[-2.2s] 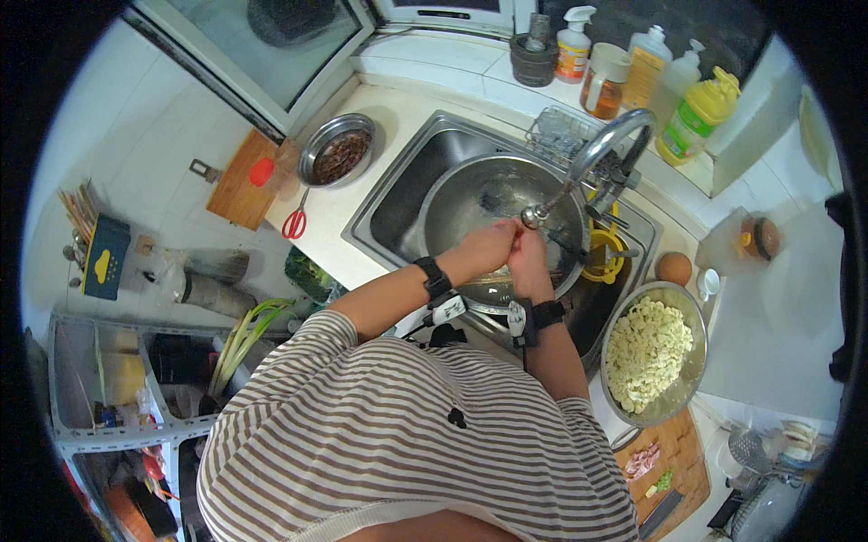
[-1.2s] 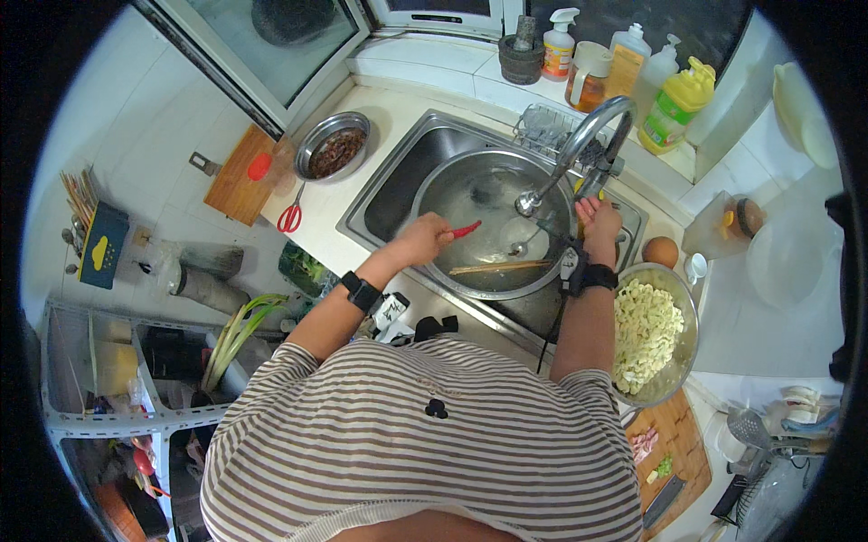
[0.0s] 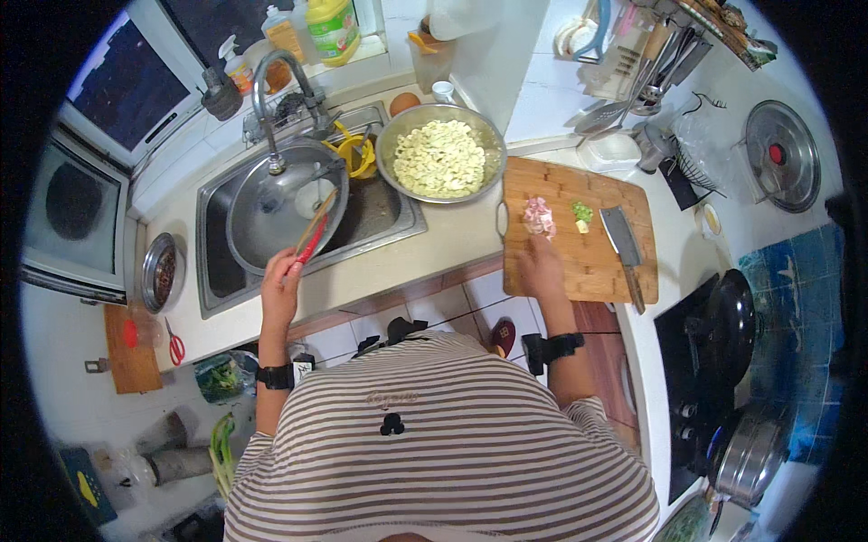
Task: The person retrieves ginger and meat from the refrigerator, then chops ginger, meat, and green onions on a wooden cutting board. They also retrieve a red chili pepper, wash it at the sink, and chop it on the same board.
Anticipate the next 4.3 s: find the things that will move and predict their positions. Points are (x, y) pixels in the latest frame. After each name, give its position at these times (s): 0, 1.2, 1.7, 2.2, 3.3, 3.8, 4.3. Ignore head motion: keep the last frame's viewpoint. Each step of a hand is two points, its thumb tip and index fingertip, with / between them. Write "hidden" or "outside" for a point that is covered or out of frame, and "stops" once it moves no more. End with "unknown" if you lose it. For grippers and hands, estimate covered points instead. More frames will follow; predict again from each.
red chili pepper: (311, 244) (557, 261) (557, 261) (555, 260) (549, 251) (543, 253) (542, 196)
steel cleaver: (623, 244) (633, 267) (628, 271) (598, 268) (575, 265) (573, 263) (601, 263)
left hand: (299, 266)/(300, 261) (549, 248)/(551, 212) (548, 231)/(548, 206) (539, 273)/(539, 261) (540, 262)/(537, 256) (539, 256)/(533, 250) (537, 200)/(535, 203)
right hand: (522, 256)/(530, 244) (626, 313)/(636, 305) (621, 319)/(630, 312) (606, 314)/(611, 310) (588, 306)/(596, 304) (580, 308)/(589, 301) (605, 311)/(613, 306)

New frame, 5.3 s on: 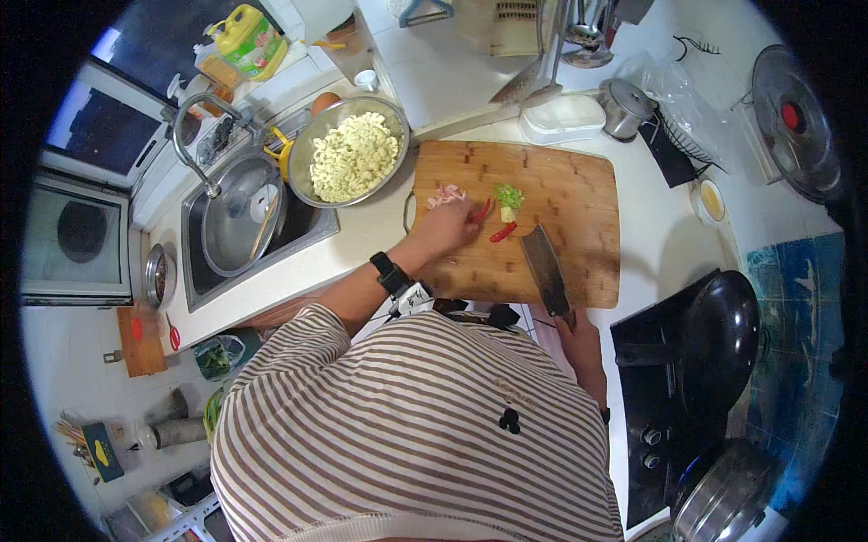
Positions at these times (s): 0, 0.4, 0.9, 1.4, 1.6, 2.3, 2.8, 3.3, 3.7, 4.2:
thin red chili half: (486, 210) (449, 152) (439, 160) stops
steel cleaver: (545, 267) (544, 267) (539, 259) (525, 261) (523, 260) (512, 257) (519, 261) (525, 259) (520, 245) (516, 248)
left hand: (475, 230)/(468, 222) (456, 167)/(452, 160) (494, 248)/(498, 240) (488, 256)/(495, 246) (488, 256)/(496, 246) (488, 256)/(498, 244) (487, 255)/(501, 240) stops
right hand: (557, 318)/(570, 317) (556, 317)/(567, 314) (552, 310)/(567, 307) (547, 304)/(559, 295) (546, 303)/(559, 298) (535, 300)/(546, 297) (539, 305)/(553, 299) (539, 301)/(554, 292) (532, 289)/(546, 285) (532, 288)/(546, 285)

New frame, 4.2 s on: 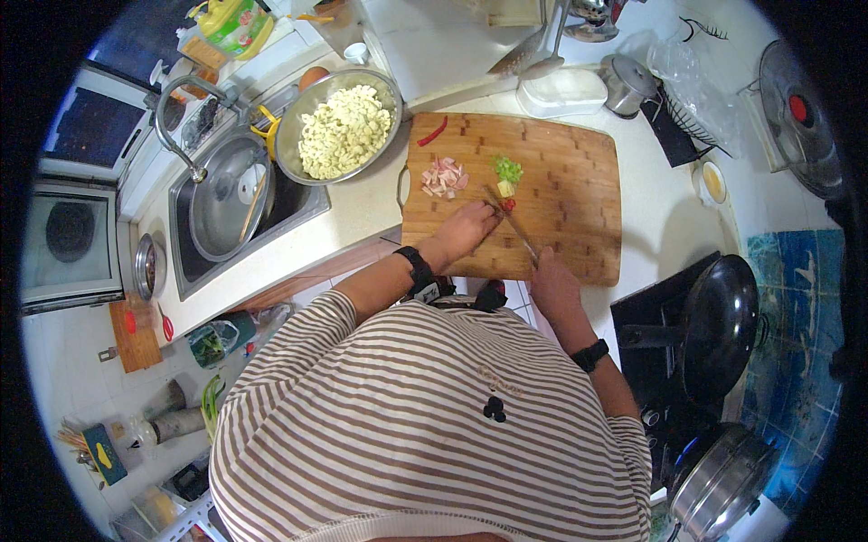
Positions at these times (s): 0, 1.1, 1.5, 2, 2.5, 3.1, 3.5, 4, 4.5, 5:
steel cleaver: (514, 224) (517, 222) (515, 219) (517, 213) (517, 206) (512, 206) (508, 198) (514, 232) (519, 223) (569, 228)
left hand: (489, 228)/(502, 215) (492, 224)/(501, 214) (495, 220)/(500, 211) (492, 218)/(498, 210) (490, 216)/(496, 207) (493, 209)/(491, 206) (496, 208)/(492, 205) (478, 165)/(480, 162) (499, 171)/(504, 168) (507, 183)/(517, 171)
right hand: (531, 265)/(546, 261) (533, 264)/(548, 262) (536, 263)/(549, 260) (532, 255)/(547, 253) (527, 250)/(543, 251) (526, 252)/(542, 250) (521, 244)/(538, 243) (549, 273)/(559, 262) (555, 269)/(567, 256) (564, 275)/(577, 272)

